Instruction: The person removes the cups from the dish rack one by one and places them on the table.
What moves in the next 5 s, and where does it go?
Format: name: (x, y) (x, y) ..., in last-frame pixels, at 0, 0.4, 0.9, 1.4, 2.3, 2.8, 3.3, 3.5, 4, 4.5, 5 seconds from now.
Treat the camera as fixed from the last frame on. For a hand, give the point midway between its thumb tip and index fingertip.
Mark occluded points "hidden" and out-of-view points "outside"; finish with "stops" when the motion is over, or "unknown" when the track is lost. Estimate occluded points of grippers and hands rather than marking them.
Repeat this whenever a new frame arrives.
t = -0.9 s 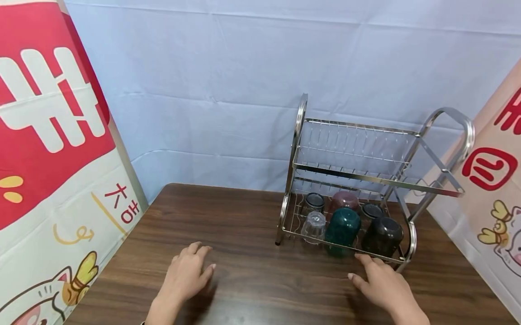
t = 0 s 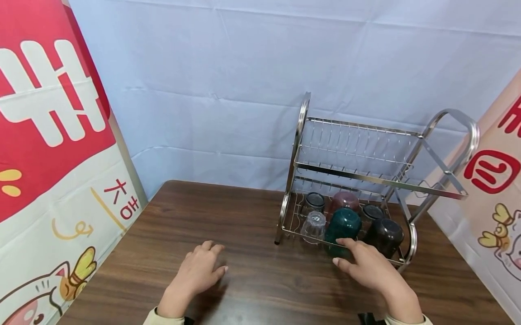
small clear cup: (313, 227) (313, 227) (313, 227) (313, 227) hidden hidden hidden (303, 220) (299, 221) (297, 223) (295, 224)
left hand: (232, 258) (239, 251) (249, 246) (254, 241) (265, 237) (269, 239) (269, 232) (271, 231) (276, 231) (283, 234) (283, 231)
right hand: (339, 250) (330, 240) (320, 232) (314, 224) (309, 218) (309, 217) stops

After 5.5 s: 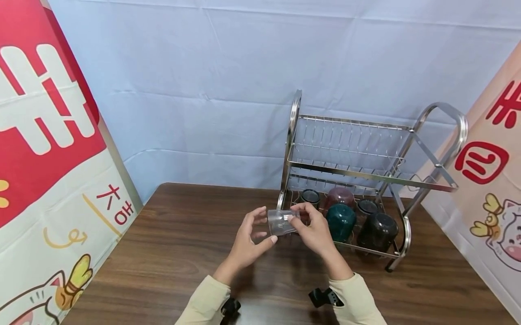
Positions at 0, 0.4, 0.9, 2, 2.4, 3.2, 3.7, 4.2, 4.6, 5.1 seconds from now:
small clear cup: (282, 222) (274, 225) (271, 226) (266, 227) (259, 224) (256, 218) (256, 215) (258, 213) (259, 208) (257, 205)
left hand: (276, 222) (274, 220) (272, 224) (269, 222) (267, 218) (267, 213) (266, 209) (267, 205) (270, 201) (268, 198)
right hand: (297, 213) (288, 217) (286, 217) (285, 224) (291, 223) (302, 214) (302, 206) (301, 200) (300, 196) (303, 195)

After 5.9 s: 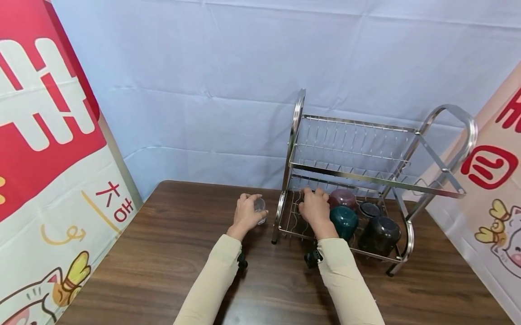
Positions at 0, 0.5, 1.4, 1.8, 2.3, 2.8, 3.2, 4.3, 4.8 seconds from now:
smoky gray cup: (308, 198) (305, 194) (306, 192) (306, 196) (305, 198) (303, 202) (301, 206) (295, 220) (291, 224)
left hand: (271, 203) (275, 205) (271, 206) (270, 208) (269, 210) (269, 216) (268, 218) (269, 227) (269, 228)
right hand: (308, 195) (308, 195) (311, 192) (310, 192) (308, 194) (307, 198) (307, 201) (305, 213) (305, 217)

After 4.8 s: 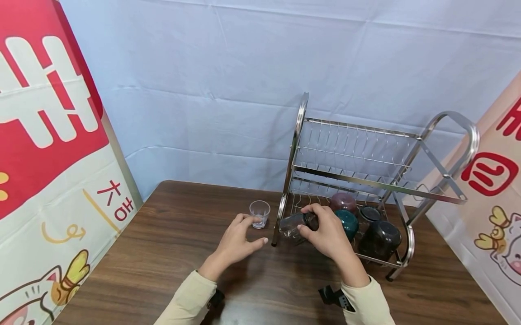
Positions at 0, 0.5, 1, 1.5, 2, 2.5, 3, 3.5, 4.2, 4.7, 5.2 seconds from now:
smoky gray cup: (297, 225) (293, 227) (287, 230) (280, 230) (274, 231) (271, 230) (267, 232) (263, 233) (253, 233) (242, 229) (236, 221)
left hand: (270, 230) (272, 231) (278, 232) (277, 230) (274, 231) (271, 230) (270, 230) (269, 230) (263, 229) (252, 224) (246, 216)
right hand: (306, 219) (306, 225) (304, 227) (297, 228) (292, 228) (291, 224) (288, 227) (291, 236) (305, 236) (317, 228) (328, 221)

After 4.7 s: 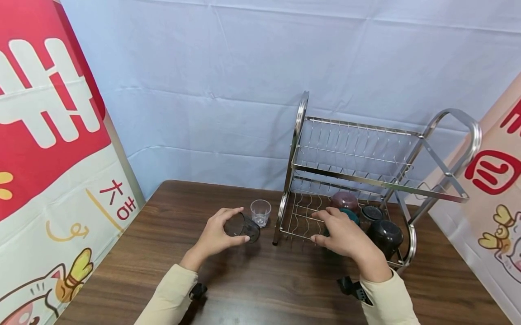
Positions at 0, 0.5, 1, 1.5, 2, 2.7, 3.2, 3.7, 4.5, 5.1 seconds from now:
smoky gray cup: (243, 227) (236, 220) (235, 215) (235, 213) (235, 212) stops
teal cup: (346, 219) (346, 219) (346, 219) (346, 219) (332, 224) (330, 226) (328, 225) (327, 224) (326, 219) (321, 214)
left hand: (253, 223) (247, 215) (246, 211) (246, 207) (246, 205) (250, 203) (251, 203) (251, 204) (250, 210) (253, 218)
right hand: (317, 227) (328, 220) (333, 218) (335, 217) (336, 217) (335, 218) (335, 219) (334, 220) (334, 215) (332, 214)

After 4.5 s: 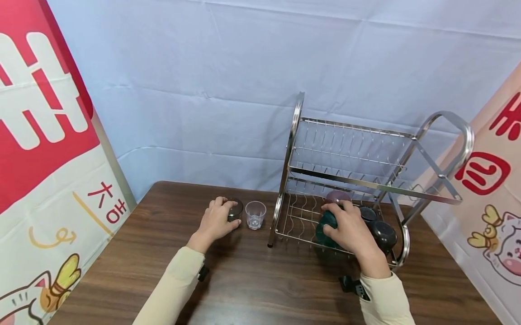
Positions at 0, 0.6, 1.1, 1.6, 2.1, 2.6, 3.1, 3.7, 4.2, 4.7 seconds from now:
teal cup: (328, 227) (325, 226) (320, 228) (311, 230) (304, 232) (295, 230) (289, 229) (284, 230) (281, 232) (279, 234)
left hand: (245, 212) (248, 220) (251, 227) (259, 235) (265, 236) (266, 234) (266, 231) stops
right hand: (330, 216) (327, 215) (323, 218) (314, 219) (312, 221) (307, 220) (306, 217) (301, 220) stops

